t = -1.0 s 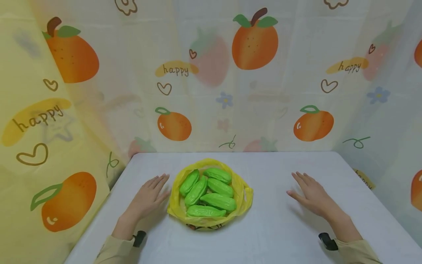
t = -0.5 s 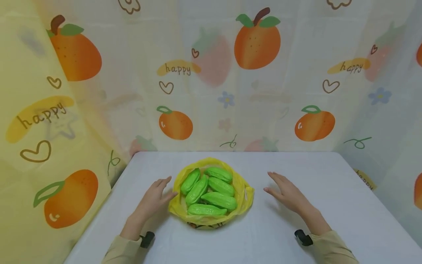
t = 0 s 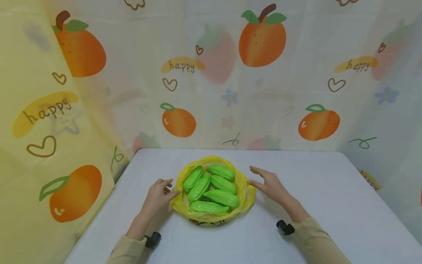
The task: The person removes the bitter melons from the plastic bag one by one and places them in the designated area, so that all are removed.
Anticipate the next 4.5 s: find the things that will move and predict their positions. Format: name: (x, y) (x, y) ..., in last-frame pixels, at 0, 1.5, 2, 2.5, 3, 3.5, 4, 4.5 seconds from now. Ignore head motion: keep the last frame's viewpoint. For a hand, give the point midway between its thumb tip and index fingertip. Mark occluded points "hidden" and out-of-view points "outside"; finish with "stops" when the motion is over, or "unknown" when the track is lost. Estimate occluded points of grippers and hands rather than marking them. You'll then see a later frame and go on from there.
right hand: (244, 174) (220, 167) (220, 169) (221, 170) (221, 170) (222, 169) (225, 169) (230, 168)

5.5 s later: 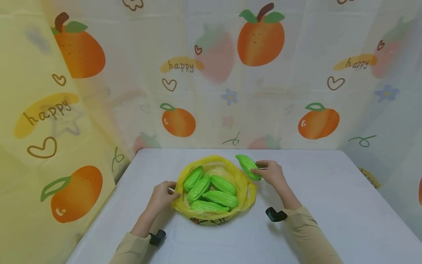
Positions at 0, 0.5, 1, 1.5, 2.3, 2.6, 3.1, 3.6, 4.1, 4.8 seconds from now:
green bitter melon: (249, 167) (259, 167) (267, 168) (272, 171) stops
right hand: (250, 166) (259, 166) (268, 167) (272, 169) (272, 172) (272, 171) (272, 171) (271, 172) (274, 167) (265, 164)

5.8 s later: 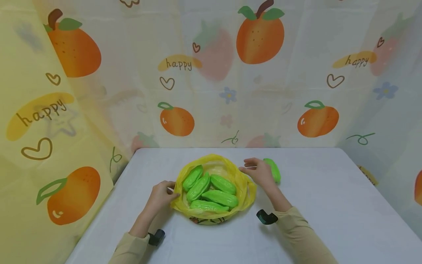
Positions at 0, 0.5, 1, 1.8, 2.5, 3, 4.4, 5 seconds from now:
green bitter melon: (224, 184) (224, 184) (224, 184) (224, 184) (223, 184) (223, 184) (227, 180) (235, 174)
right hand: (238, 164) (229, 170) (224, 174) (222, 180) (221, 183) (222, 184) (226, 179) (235, 175)

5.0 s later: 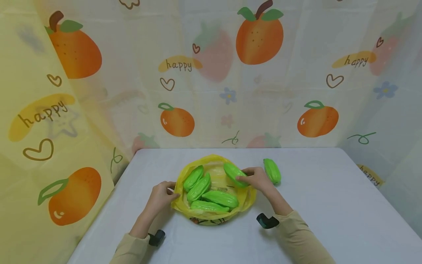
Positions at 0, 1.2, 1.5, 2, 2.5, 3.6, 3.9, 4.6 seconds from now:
green bitter melon: (235, 175) (258, 166) (264, 164) (272, 164) (281, 164) (291, 168) (290, 169) hidden
right hand: (235, 175) (258, 165) (263, 164) (272, 164) (280, 165) (289, 169) (289, 169) unknown

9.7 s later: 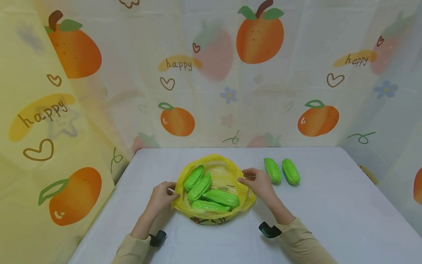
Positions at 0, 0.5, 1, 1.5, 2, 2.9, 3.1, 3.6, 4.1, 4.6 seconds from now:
green bitter melon: (222, 198) (222, 198) (222, 198) (222, 198) (221, 198) (222, 197) (225, 196) (229, 191) (237, 184) (251, 176)
right hand: (237, 175) (231, 182) (227, 188) (224, 192) (223, 196) (224, 195) (226, 194) (231, 190) (240, 183) (253, 175)

